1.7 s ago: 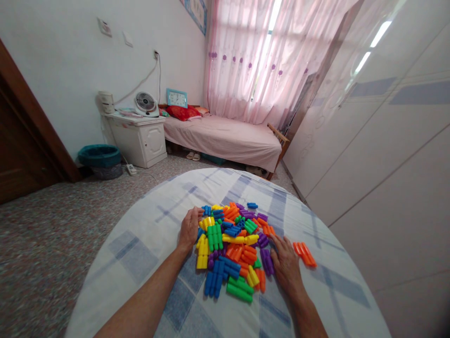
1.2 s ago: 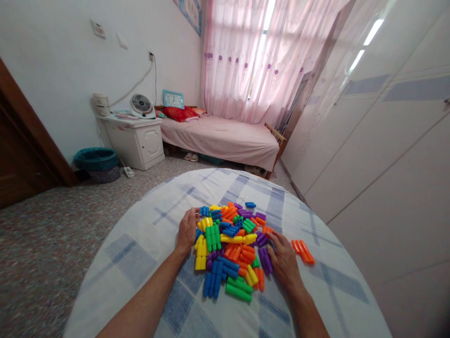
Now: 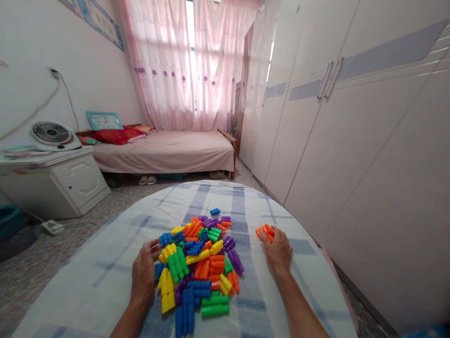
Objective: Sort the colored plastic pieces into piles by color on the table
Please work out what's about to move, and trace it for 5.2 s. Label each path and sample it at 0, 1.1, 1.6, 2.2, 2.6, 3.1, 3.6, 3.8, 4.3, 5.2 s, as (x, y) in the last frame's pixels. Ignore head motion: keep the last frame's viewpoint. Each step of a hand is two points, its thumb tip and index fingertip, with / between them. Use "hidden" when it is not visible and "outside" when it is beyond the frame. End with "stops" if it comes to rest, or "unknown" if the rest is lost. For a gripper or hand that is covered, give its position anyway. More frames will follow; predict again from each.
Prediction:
small orange plastic piece: (226, 224) (226, 224) (227, 219) (226, 221) (228, 223) (231, 223) (260, 221) stops
short orange plastic piece: hidden hidden (221, 229) (221, 229) (221, 229) (221, 229) (221, 229) (221, 229) (221, 229) (246, 217)
right hand: (264, 233)/(272, 228) (239, 237)/(231, 232) (235, 230)/(228, 225) (229, 227)/(224, 218) (233, 227)/(228, 218) (235, 224)/(232, 222) (266, 220)/(263, 220) (262, 220)/(261, 216) (228, 239)/(224, 233) (249, 218)/(249, 218)

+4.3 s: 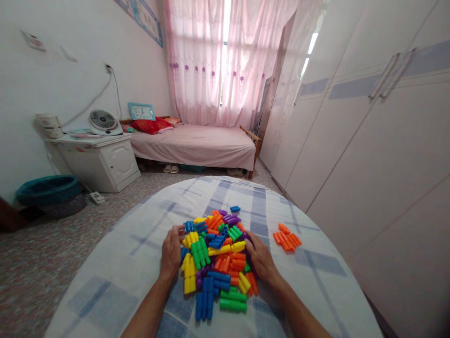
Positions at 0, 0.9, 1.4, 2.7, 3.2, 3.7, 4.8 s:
short orange plastic piece: (240, 227) (268, 221) (272, 227) stops
orange triple-tube piece: (238, 262) (238, 262) (238, 262) (259, 244) (288, 237) (289, 246) (289, 246)
orange double-tube piece: (235, 278) (235, 278) (235, 278) (235, 278) (235, 278) (235, 278) (303, 241)
right hand: (248, 239)/(244, 232) (271, 222)/(271, 222) (275, 230)/(271, 230) (257, 251)/(261, 235) (285, 238)/(288, 230) (244, 283)/(240, 269) (302, 240)/(306, 239)

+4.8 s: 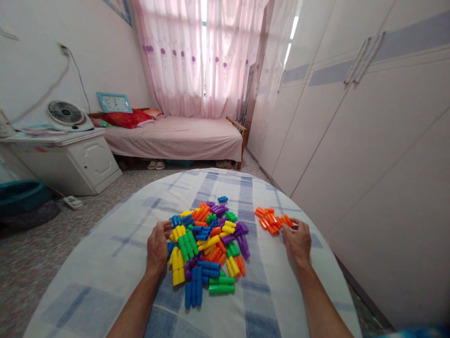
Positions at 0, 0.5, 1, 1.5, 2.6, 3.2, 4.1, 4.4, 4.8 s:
long orange plastic piece: (240, 266) (240, 266) (239, 260) (281, 222) (278, 229) stops
orange tube piece: (221, 248) (221, 248) (221, 248) (221, 248) (221, 248) (239, 228) (280, 219) stops
right hand: (284, 222)/(288, 220) (262, 233)/(261, 232) (243, 267)/(240, 265) (278, 223)/(282, 218) (224, 248)/(219, 240) (247, 230)/(246, 227) (251, 234)/(248, 230) (223, 264)/(210, 257) (222, 264)/(215, 259)

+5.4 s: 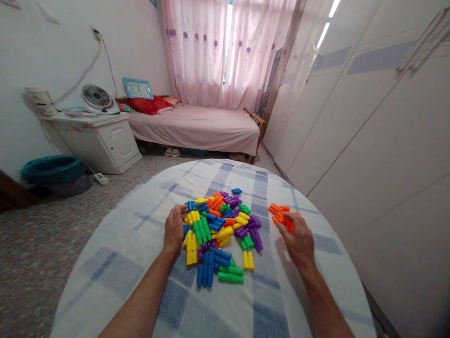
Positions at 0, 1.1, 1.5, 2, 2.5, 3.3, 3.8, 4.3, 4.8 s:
orange multi-tube piece: (287, 223) (297, 228) (293, 244) (293, 244) (293, 244) (293, 244) (293, 244) (293, 244) hidden
long purple plastic piece: (257, 239) (257, 239) (257, 239) (257, 239) (257, 239) (257, 239) (258, 245) (262, 255) (262, 254)
left hand: (177, 206)/(188, 207) (177, 206)/(188, 207) (176, 206)/(188, 207) (177, 206)/(188, 207) (167, 205)/(182, 205) (177, 206)/(189, 207) stops
right hand: (280, 222)/(282, 215) (294, 227)/(294, 220) (301, 224)/(304, 218) (305, 219)/(304, 216) (314, 223)/(307, 219) (258, 227)/(256, 217) (255, 232)/(252, 220) (254, 234)/(252, 226) (279, 222)/(297, 214)

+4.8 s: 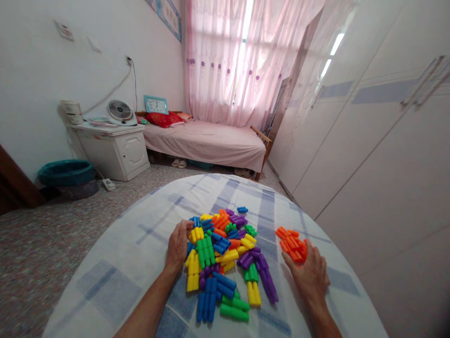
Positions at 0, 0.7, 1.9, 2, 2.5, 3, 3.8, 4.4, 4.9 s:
short orange plastic piece: (281, 233) (265, 218) hidden hidden hidden hidden hidden hidden hidden
long purple plastic piece: (269, 286) (269, 286) (269, 286) (269, 286) (269, 286) (278, 271) (319, 274) stops
purple double-tube piece: (259, 259) (259, 259) (259, 259) (259, 259) (259, 259) (259, 259) (259, 259) (274, 258) (291, 255)
right hand: (287, 249)/(307, 241) (267, 228)/(281, 218) (272, 258)/(272, 255) (273, 257)/(271, 259) (271, 256)/(267, 248) (281, 278)/(269, 253) (270, 263)/(268, 248) (276, 264)/(272, 253) (282, 258)/(280, 245)

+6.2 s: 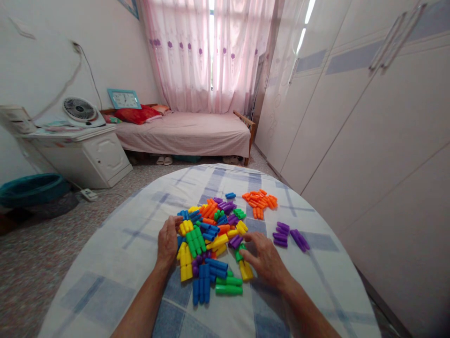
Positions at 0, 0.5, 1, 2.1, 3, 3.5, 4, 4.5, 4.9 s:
purple triple-tube piece: (236, 241) (241, 239) (294, 226) stops
small yellow plastic piece: (241, 227) (241, 227) (241, 227) (248, 229) (244, 232) (242, 237) stops
small green plastic piece: (240, 214) (240, 214) (240, 214) (240, 214) (240, 214) (240, 214) (256, 218) stops
small purple plastic piece: (233, 220) (233, 220) (233, 220) (233, 220) (233, 220) (233, 220) (233, 220) (241, 227) (246, 234)
right hand: (244, 249)/(243, 238) (244, 245)/(241, 232) (291, 225)/(295, 218) (252, 239)/(250, 224) (249, 242)/(245, 228) (237, 241)/(235, 223) (239, 236)/(237, 219) (241, 235)/(237, 223) (251, 236)/(245, 233)

